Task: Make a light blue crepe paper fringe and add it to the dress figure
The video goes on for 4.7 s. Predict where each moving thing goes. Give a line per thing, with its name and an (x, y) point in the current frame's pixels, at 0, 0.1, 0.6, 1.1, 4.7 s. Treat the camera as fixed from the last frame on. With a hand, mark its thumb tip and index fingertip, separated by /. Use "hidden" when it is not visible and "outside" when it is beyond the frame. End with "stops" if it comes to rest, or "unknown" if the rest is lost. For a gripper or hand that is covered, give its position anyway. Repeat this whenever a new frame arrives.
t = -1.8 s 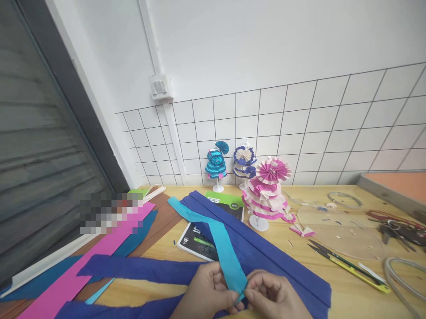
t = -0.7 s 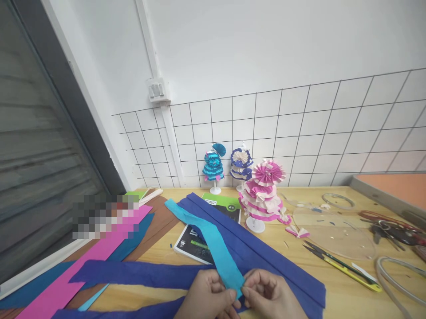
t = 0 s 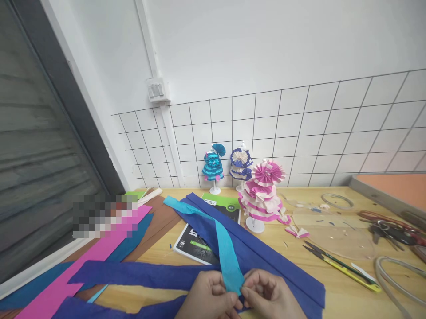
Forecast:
light blue crepe paper strip: (222, 239) (224, 239) (229, 242) (229, 242) (204, 245)
left hand: (245, 296)/(240, 296) (244, 294)/(239, 296) (242, 288)/(239, 296) (242, 288)/(242, 290) unknown
right hand: (239, 287)/(245, 297) (239, 286)/(245, 296) (239, 286)/(245, 293) (239, 285)/(245, 286) (232, 307)/(232, 271)

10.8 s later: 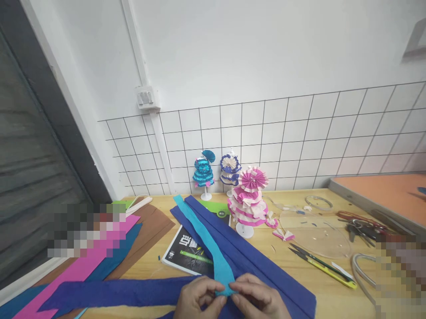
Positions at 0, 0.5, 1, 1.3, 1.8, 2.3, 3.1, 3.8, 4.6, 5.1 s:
left hand: (221, 299)/(226, 293) (220, 297)/(227, 296) (221, 297)/(226, 298) (221, 297)/(222, 300) (225, 302)/(225, 299) (226, 300)/(230, 305) (226, 299)/(229, 306) (224, 309)/(222, 289) (225, 301)/(223, 291) (221, 296)/(229, 291)
right hand: (233, 295)/(224, 291) (232, 298)/(224, 291) (231, 295)/(227, 296) (231, 294)/(230, 296) (232, 294)/(230, 295) (231, 297)/(229, 293) (229, 296)/(230, 296) (231, 294)/(233, 285) (232, 294)/(229, 287) (229, 293)/(227, 293)

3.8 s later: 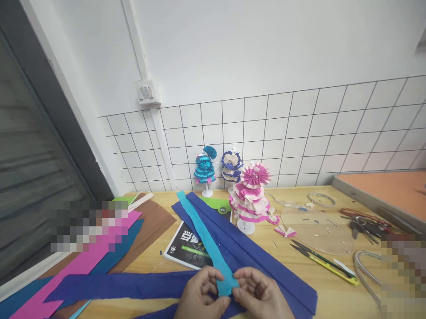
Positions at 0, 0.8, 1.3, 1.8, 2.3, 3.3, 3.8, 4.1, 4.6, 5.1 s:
left hand: (226, 303)/(223, 284) (226, 295)/(224, 286) (222, 290)/(230, 286) (223, 288)/(231, 288) (223, 290)/(229, 289) (222, 293)/(229, 290) (223, 292)/(228, 296) (223, 292)/(227, 293) (221, 289)/(227, 289) (225, 290)/(224, 290)
right hand: (233, 289)/(234, 280) (234, 288)/(230, 282) (230, 287)/(229, 287) (230, 287)/(228, 286) (230, 287)/(226, 288) (231, 288)/(228, 291) (231, 286)/(229, 293) (233, 288)/(230, 291) stops

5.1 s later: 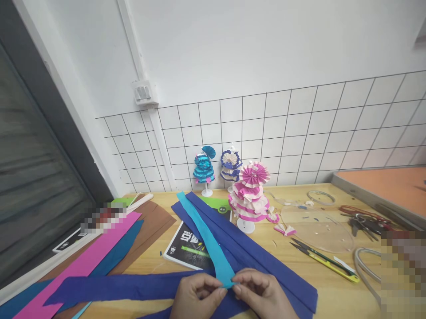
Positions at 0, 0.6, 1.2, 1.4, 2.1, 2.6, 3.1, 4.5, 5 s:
left hand: (225, 290)/(224, 290) (228, 291)/(219, 293) (230, 295)/(220, 296) (227, 295)/(220, 296) (230, 298)/(213, 291) (230, 298)/(215, 297) (224, 294)/(216, 294) (221, 289)/(228, 291) (225, 291)/(232, 290)
right hand: (232, 287)/(231, 290) (232, 286)/(235, 287) (233, 285)/(236, 287) (233, 284)/(236, 288) (233, 284)/(234, 270) (232, 290)/(230, 274) (231, 291)/(229, 274) (232, 285)/(226, 291) (232, 286)/(228, 287)

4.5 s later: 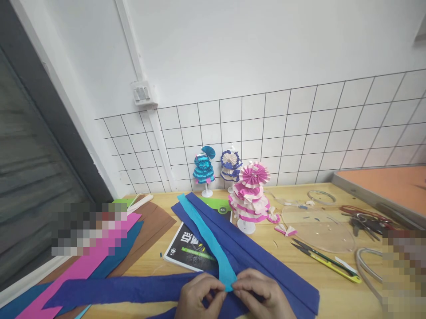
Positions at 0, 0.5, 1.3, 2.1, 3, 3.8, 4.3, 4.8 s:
left hand: (222, 291)/(229, 293) (226, 293)/(232, 292) (225, 295)/(228, 295) (229, 292)/(225, 294) (232, 299)/(217, 287) (223, 297)/(223, 299) (224, 296)/(229, 303) (223, 296)/(229, 293)
right hand: (233, 287)/(227, 293) (232, 288)/(228, 289) (231, 288)/(230, 293) (233, 288)/(236, 289) (232, 291)/(234, 274) (232, 295)/(227, 287) (234, 295)/(229, 292) (233, 290)/(230, 293)

